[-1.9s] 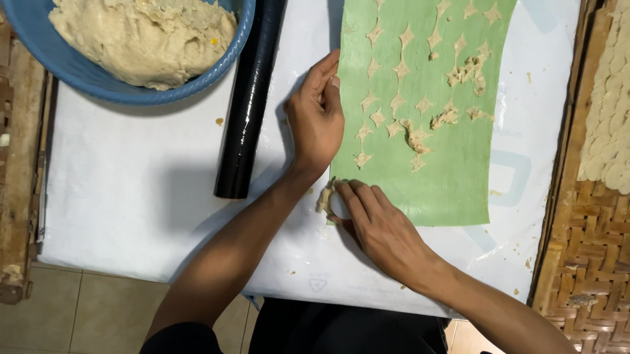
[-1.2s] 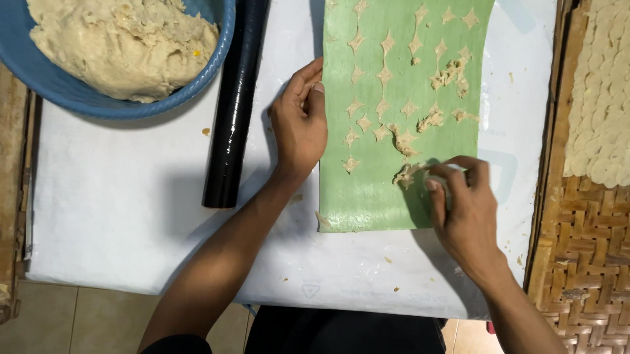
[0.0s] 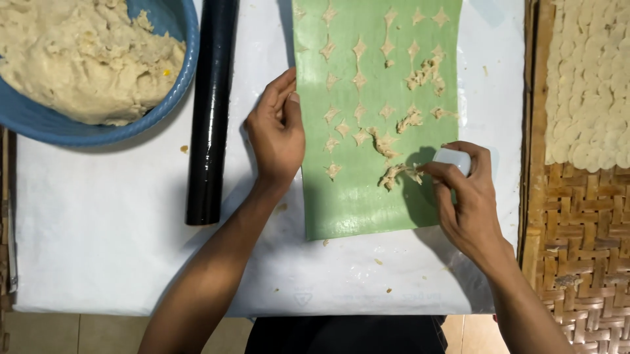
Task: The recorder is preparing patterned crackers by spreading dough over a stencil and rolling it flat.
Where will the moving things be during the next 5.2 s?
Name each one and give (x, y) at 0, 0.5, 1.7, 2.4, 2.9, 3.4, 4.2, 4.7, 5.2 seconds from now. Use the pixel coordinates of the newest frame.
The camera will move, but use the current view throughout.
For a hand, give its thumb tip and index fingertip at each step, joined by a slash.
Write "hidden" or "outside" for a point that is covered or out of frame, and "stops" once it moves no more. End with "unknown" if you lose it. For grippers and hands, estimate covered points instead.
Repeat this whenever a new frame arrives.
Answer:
green plastic sheet: (379, 103) (383, 102) (380, 103) (388, 108) (384, 110) (389, 112) (389, 108) (386, 110) (396, 113)
small white round cutter cup: (452, 162) (454, 166) (407, 140) (454, 92) (444, 58) (467, 37) (479, 66) (388, 103) (457, 110)
clump of dough scraps: (395, 141) (395, 141) (395, 141) (395, 141) (395, 141) (395, 141) (395, 141) (369, 117) (383, 115)
left hand: (292, 99)/(295, 69) (292, 101)/(293, 72) (290, 100)/(291, 72) (301, 107)/(296, 72) (301, 103)/(296, 70) (305, 105)/(297, 71) (303, 104)/(299, 72) (303, 105)/(298, 72) (309, 105)/(306, 73)
right hand: (439, 176)/(422, 168) (433, 173)/(418, 158) (394, 149)/(411, 120) (443, 98)/(465, 78) (436, 69)/(454, 43) (457, 47)/(478, 30) (464, 72)/(478, 34) (385, 122)/(386, 85) (444, 109)/(446, 95)

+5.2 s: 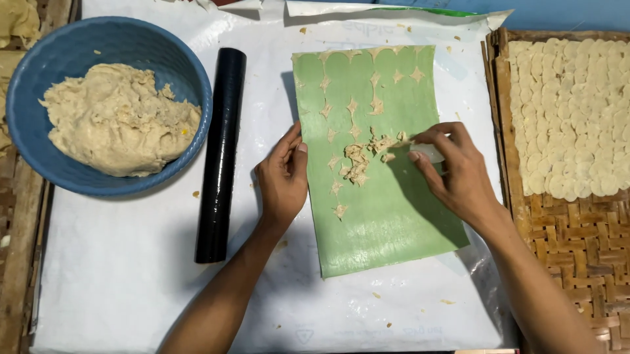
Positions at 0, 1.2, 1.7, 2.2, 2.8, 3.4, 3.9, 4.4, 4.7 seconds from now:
green plastic sheet: (375, 154) (374, 151) (377, 148) (382, 152) (376, 179) (376, 186) (377, 191) (378, 187) (376, 184)
small white round cutter cup: (426, 152) (364, 154) (339, 189) (380, 117) (444, 139) (425, 108) (375, 93) (394, 119) (410, 121)
clump of dough scraps: (364, 157) (351, 137) (367, 148) (363, 137) (372, 173) stops
left hand: (300, 148)/(298, 123) (296, 148)/(296, 127) (298, 146)/(302, 127) (307, 151)/(304, 131) (301, 149)/(304, 135) stops
right hand: (415, 152)/(416, 141) (352, 163)/(369, 137) (330, 202)/(342, 181) (370, 122)/(391, 101) (438, 144)/(457, 125) (417, 120)/(433, 96) (372, 107)/(377, 80) (395, 136)/(395, 104) (406, 138)/(411, 107)

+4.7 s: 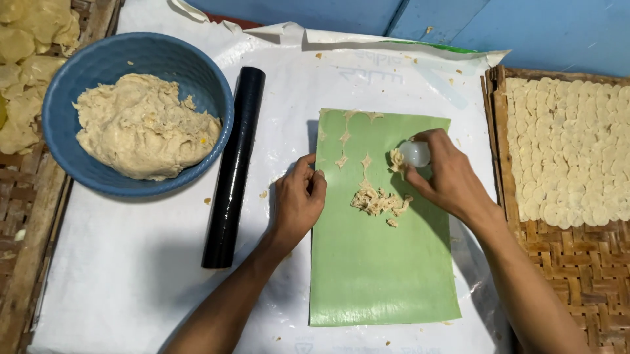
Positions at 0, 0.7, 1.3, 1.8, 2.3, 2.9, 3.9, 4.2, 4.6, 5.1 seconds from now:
small white round cutter cup: (414, 153) (405, 168) (405, 130) (347, 151) (338, 116) (385, 163) (338, 156) (388, 180) (415, 184) (367, 205)
clump of dough scraps: (378, 202) (380, 199) (382, 206) (382, 206) (382, 206) (382, 206) (382, 206) (377, 207) (385, 207) (370, 223)
left hand: (314, 174)/(316, 161) (316, 174)/(317, 161) (316, 173)/(316, 157) (318, 175)/(318, 158) (319, 178)/(321, 157) (319, 184)/(322, 157) (318, 185)/(325, 159) (320, 180)/(328, 159) stops
right hand: (410, 169)/(416, 140) (400, 179)/(399, 156) (397, 136)/(414, 112) (346, 162)/(344, 132) (343, 133)/(341, 100) (382, 179)/(384, 147) (347, 170)/(333, 138) (392, 199)/(385, 167) (417, 201)/(414, 168) (371, 217)/(359, 195)

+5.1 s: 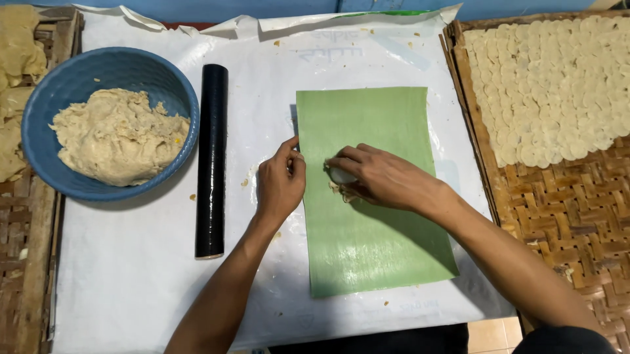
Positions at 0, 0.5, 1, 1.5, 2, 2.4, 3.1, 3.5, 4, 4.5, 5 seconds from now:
small white round cutter cup: (342, 174) (480, 132) (500, 138) stops
black rolling pin: (212, 159) (212, 159) (212, 159) (214, 154) (212, 156) (218, 157) (224, 157) (223, 157) (228, 151) (310, 158) (315, 165)
clump of dough scraps: (348, 192) (360, 191) (360, 191) (352, 195) (341, 187) (318, 170) (309, 168) (311, 166) stops
left hand: (295, 159)/(299, 142) (291, 162)/(293, 142) (283, 186)/(284, 163) (219, 225)/(194, 205) (234, 220)/(198, 203) (233, 222)/(197, 205) (237, 224)/(204, 204) (235, 219)/(202, 200) (230, 213)/(194, 181) (262, 164)/(286, 141) (302, 177)/(288, 134)
right hand: (347, 185)/(333, 166) (470, 140)/(497, 120) (384, 212)/(399, 169) (371, 199)/(358, 175) (348, 195)/(345, 169) (344, 187)/(319, 147) (332, 194)/(314, 170) (317, 179)/(318, 176) (350, 112)/(342, 90) (360, 106)/(364, 80) (345, 139)/(352, 104)

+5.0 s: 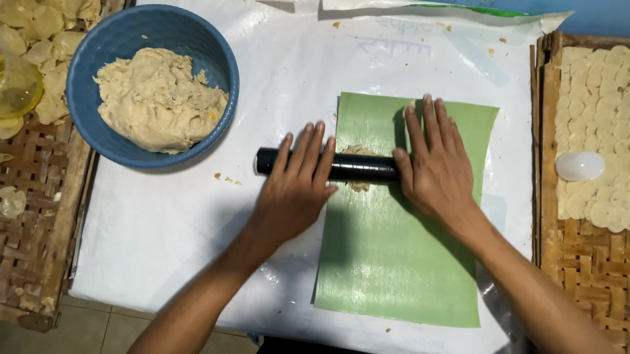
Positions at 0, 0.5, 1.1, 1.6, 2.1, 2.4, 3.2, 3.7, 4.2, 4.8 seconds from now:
black rolling pin: (356, 168) (369, 208) (368, 169) (370, 129) (371, 160) (366, 130) (403, 81) (373, 72) (338, 73) (345, 105)
clump of dough scraps: (358, 167) (358, 167) (358, 167) (358, 167) (365, 162) (357, 163) (357, 158) (351, 157) (352, 155) (362, 181)
left hand: (341, 182)/(333, 136) (337, 221)/(331, 184) (339, 178)/(333, 144) (345, 121)/(331, 84) (335, 188)/(334, 146) (337, 145)/(332, 106) (340, 152)/(341, 110) (325, 145)/(320, 109) (295, 157)/(286, 121) (290, 167)/(281, 129)
right hand: (394, 148)/(408, 109) (402, 234)/(409, 198) (396, 174)/(400, 140) (398, 110)/(404, 82) (395, 184)/(403, 145) (401, 113)/(411, 80) (374, 140)/(367, 124) (367, 147)/(366, 142) (378, 139)/(366, 129) (410, 86)/(401, 72)

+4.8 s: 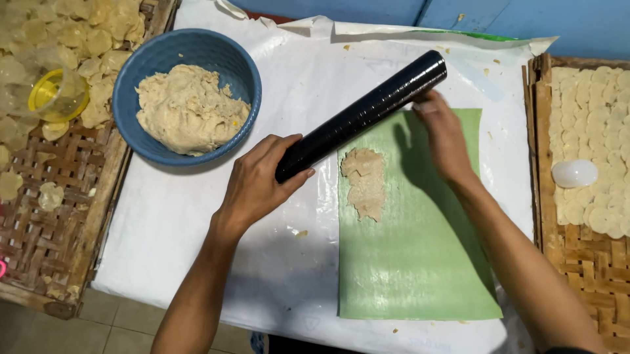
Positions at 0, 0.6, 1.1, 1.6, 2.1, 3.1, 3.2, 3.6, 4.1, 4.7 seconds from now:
black rolling pin: (358, 119) (357, 101) (299, 111) (311, 135) (311, 135) (311, 135) (311, 135) (311, 135) (311, 135) (328, 130)
left hand: (306, 173)/(300, 138) (349, 193)/(341, 162) (304, 172)/(277, 142) (374, 197)/(378, 179) (350, 168)/(357, 159) (334, 169)/(346, 161) (335, 170)/(347, 160) (357, 168)/(358, 168) (373, 180)/(365, 179) (314, 186)/(298, 155)
right hand: (416, 105)/(407, 93) (443, 139)/(375, 112) (443, 151)/(392, 117) (459, 159)/(389, 128) (482, 155)/(416, 124) (482, 151)/(407, 128) (484, 150)/(407, 129) (428, 161)/(403, 144) (383, 184)/(381, 181) (380, 171)/(385, 174)

